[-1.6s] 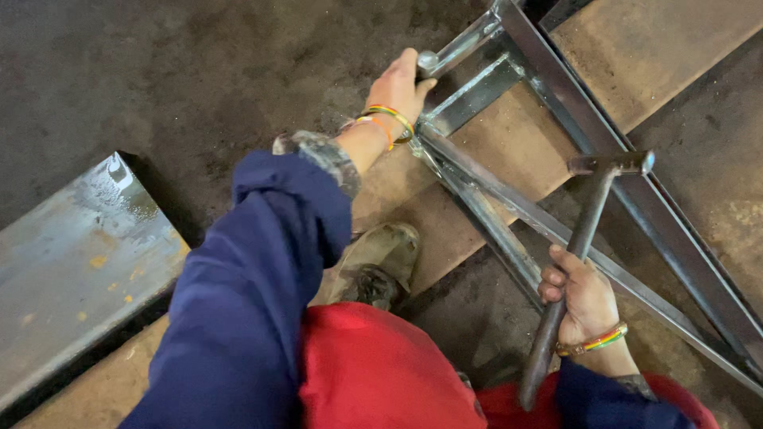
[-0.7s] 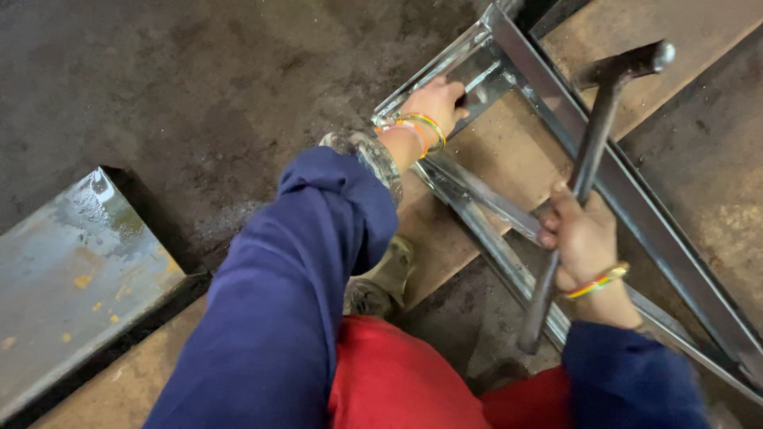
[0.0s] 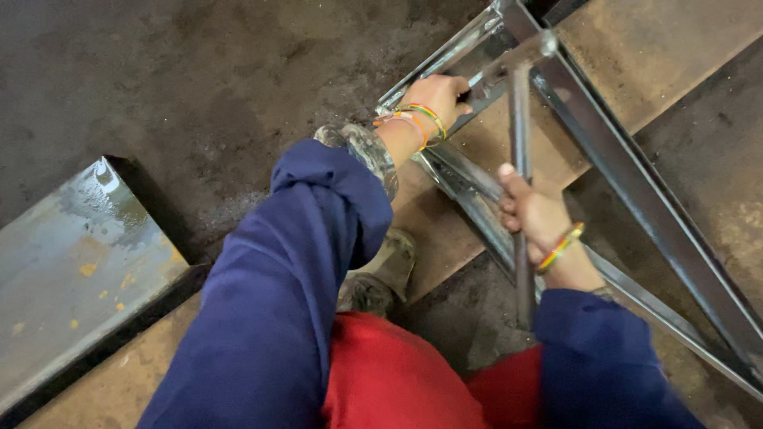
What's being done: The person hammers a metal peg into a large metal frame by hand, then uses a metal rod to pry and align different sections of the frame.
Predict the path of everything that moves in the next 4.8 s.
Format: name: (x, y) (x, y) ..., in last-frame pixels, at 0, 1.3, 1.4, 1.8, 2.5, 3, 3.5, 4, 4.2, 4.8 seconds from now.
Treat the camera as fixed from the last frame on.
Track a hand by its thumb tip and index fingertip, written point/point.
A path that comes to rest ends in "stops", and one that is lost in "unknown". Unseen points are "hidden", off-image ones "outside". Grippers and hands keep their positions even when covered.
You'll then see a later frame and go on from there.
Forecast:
steel hammer with metal handle: (521, 149) (523, 136) (597, 120) (639, 127) (518, 146) (627, 118) (572, 123) (643, 117) (513, 148) (560, 133)
short steel peg (chisel): (460, 95) (459, 92) (458, 80) (454, 72) (451, 81) (455, 73) (456, 84) (459, 85) (450, 81) (454, 81)
left hand: (468, 111)/(464, 95) (465, 109)/(462, 90) (466, 96)/(459, 80) (462, 89)/(455, 68) (458, 98)/(455, 77) (461, 90)/(455, 69) (462, 100)/(455, 82) stops
right hand: (501, 169)/(508, 181) (517, 155)/(516, 173) (580, 136)/(572, 157) (623, 133)/(610, 155) (511, 162)/(510, 176) (603, 134)/(592, 158) (557, 144)/(545, 153) (608, 130)/(582, 156) (512, 170)/(510, 177) (551, 147)/(541, 174)

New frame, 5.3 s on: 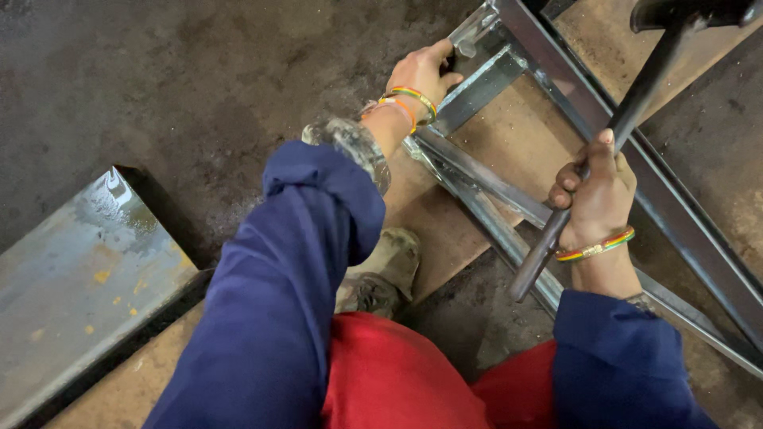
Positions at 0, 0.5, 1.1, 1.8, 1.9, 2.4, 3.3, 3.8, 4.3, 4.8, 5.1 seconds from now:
steel hammer with metal handle: (629, 111) (617, 110) (534, 123) (637, 104) (623, 102) (535, 126) (521, 134) (518, 128) (549, 112) (601, 106) (516, 131)
short steel peg (chisel): (449, 61) (457, 69) (455, 74) (453, 70) (454, 68) (454, 75) (448, 76) (446, 74) (455, 79) (456, 78) (452, 83)
left hand: (458, 79)/(449, 57) (463, 88)/(455, 68) (461, 92)/(457, 70) (461, 87)/(456, 66) (462, 86)/(455, 64) (460, 92)/(456, 72) (455, 93)/(450, 72) (454, 91)/(450, 71) (460, 96)/(455, 77) (460, 93)/(456, 74) (456, 101)/(453, 79)
right hand: (610, 131)/(591, 157) (595, 123)/(566, 132) (531, 134)/(526, 157) (618, 117)/(595, 143) (608, 118)/(587, 146) (530, 140)/(526, 163) (518, 144)/(513, 166) (518, 136)/(512, 162) (553, 126)/(534, 150) (592, 119)/(565, 143) (523, 133)/(513, 164)

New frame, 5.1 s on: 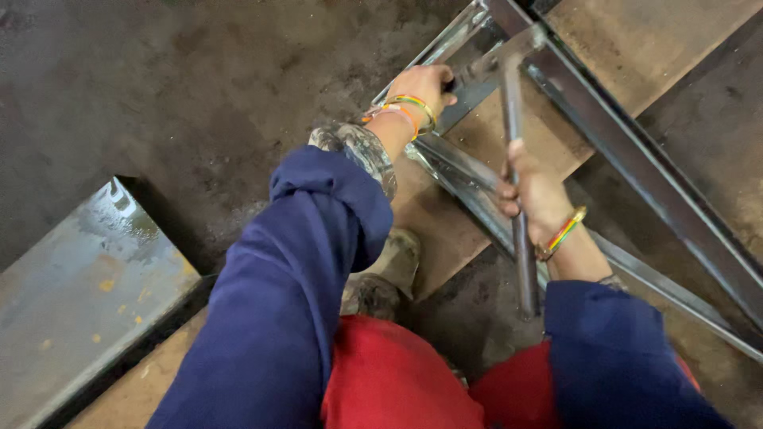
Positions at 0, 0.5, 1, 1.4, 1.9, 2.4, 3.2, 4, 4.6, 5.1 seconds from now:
steel hammer with metal handle: (513, 131) (536, 122) (511, 129) (598, 96) (570, 113) (610, 105) (503, 143) (557, 145) (566, 158) (572, 170)
short steel peg (chisel): (448, 85) (444, 76) (445, 81) (436, 84) (439, 92) (433, 71) (423, 84) (466, 160) (452, 161) (441, 151)
left hand: (453, 102)/(449, 80) (448, 92)/(444, 70) (449, 96)/(447, 74) (442, 100)/(435, 81) (444, 107)/(442, 89) (437, 85)/(426, 72) (424, 101)/(419, 87) (459, 164)/(469, 151) (443, 166)/(459, 157) (433, 154)/(444, 149)
right hand: (520, 133)/(511, 164) (538, 132)/(526, 159) (519, 136)/(511, 163) (599, 114)/(570, 142) (554, 137)/(539, 166) (608, 125)/(575, 151) (506, 165)/(500, 194) (557, 164)/(540, 195) (564, 178)/(548, 205) (565, 186)/(546, 212)

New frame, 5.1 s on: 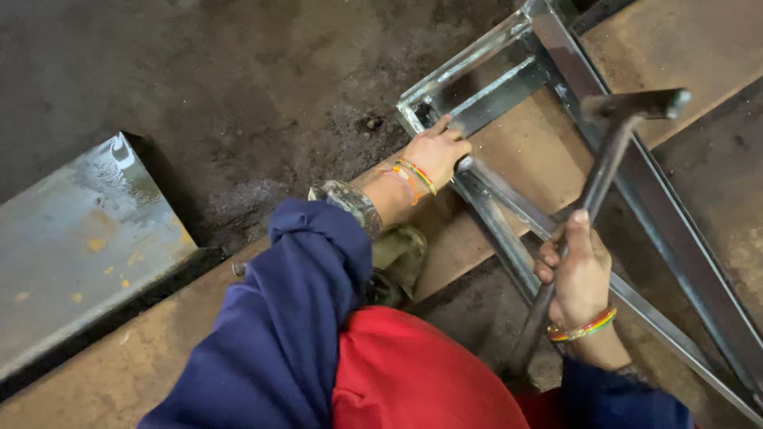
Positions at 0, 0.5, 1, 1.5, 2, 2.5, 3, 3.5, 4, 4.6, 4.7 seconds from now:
steel hammer with metal handle: (593, 197) (509, 224) (542, 224) (483, 223) (498, 218) (554, 213) (525, 214) (485, 212) (545, 209) (522, 211) (534, 213)
short steel peg (chisel): (457, 156) (457, 151) (464, 166) (455, 145) (450, 154) (453, 137) (444, 150) (446, 133) (451, 132) (442, 142) (449, 134)
left hand: (448, 158)/(459, 154) (451, 153)/(465, 149) (461, 169)/(467, 168) (451, 149)/(461, 145) (444, 156)/(459, 152) (444, 143)/(462, 137) (436, 153)/(456, 140) (438, 141)/(453, 133) (445, 134)/(463, 127) (434, 146)/(454, 135) (440, 139)/(459, 129)
right hand: (584, 213)/(559, 235) (489, 246)/(472, 260) (526, 235)/(507, 253) (466, 243)/(461, 261) (485, 235)/(471, 251) (535, 233)/(513, 249) (506, 235)/(499, 254) (470, 231)/(472, 252) (525, 229)/(512, 246) (503, 235)/(495, 251) (514, 236)/(504, 252)

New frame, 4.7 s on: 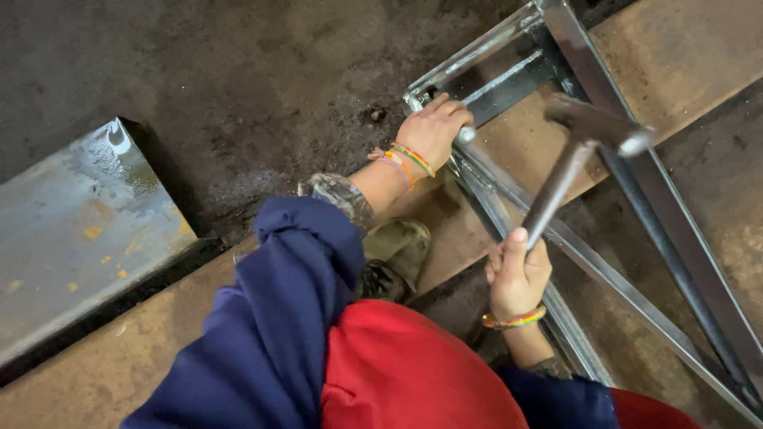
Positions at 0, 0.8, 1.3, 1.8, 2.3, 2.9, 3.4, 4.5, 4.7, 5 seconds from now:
steel hammer with metal handle: (542, 210) (542, 211) (523, 205) (482, 213) (567, 210) (539, 205) (516, 227) (534, 205) (565, 208) (489, 205)
short steel peg (chisel): (455, 126) (453, 126) (451, 139) (451, 128) (456, 130) (455, 142) (454, 120) (455, 138) (460, 124) (452, 117)
left hand: (446, 131)/(467, 121) (443, 131)/(461, 119) (444, 140)/(460, 125) (437, 134)/(452, 116) (453, 129)/(460, 119) (450, 143)/(462, 128) (442, 127)/(459, 112) (449, 138)/(460, 123) (453, 127)/(461, 117) (450, 121)/(458, 110)
right hand: (521, 232)/(510, 248) (519, 235)/(507, 250) (508, 226)/(499, 247) (468, 234)/(465, 248) (546, 227)/(526, 243) (520, 224)/(510, 243) (494, 233)/(491, 245) (519, 222)/(505, 241) (545, 226)/(525, 240) (486, 226)/(482, 248)

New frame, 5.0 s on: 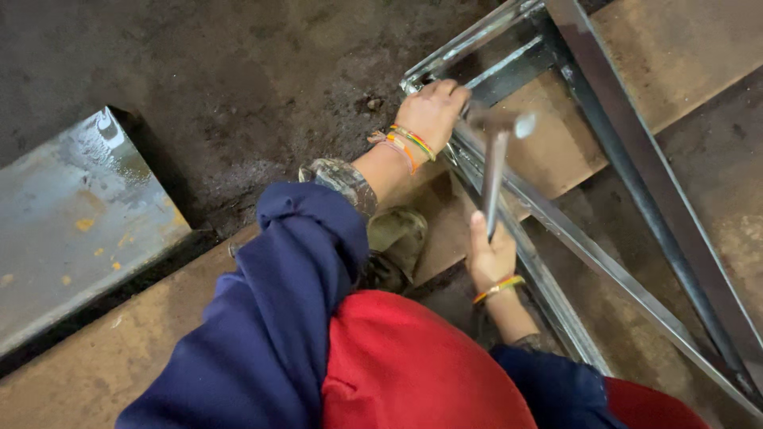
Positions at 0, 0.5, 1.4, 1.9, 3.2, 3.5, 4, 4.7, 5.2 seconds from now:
steel hammer with metal handle: (491, 197) (552, 201) (546, 205) (488, 209) (496, 220) (549, 229) (581, 222) (583, 227) (561, 208)
short steel peg (chisel): (454, 107) (462, 120) (464, 133) (452, 132) (472, 128) (471, 133) (473, 140) (471, 122) (474, 127)
left hand: (452, 111)/(461, 100) (452, 125)/(461, 113) (460, 133)/(464, 128) (448, 130)/(458, 119) (465, 130)/(468, 124) (465, 134)/(468, 130) (473, 142)/(475, 138) (470, 126)/(470, 126) (471, 127)/(475, 125)
right hand: (488, 219)/(484, 240) (543, 217)/(520, 235) (533, 219)/(511, 238) (477, 229)/(465, 247) (485, 237)/(468, 255) (518, 241)/(490, 254) (580, 221)/(539, 237) (571, 234)/(534, 243) (551, 215)/(517, 234)

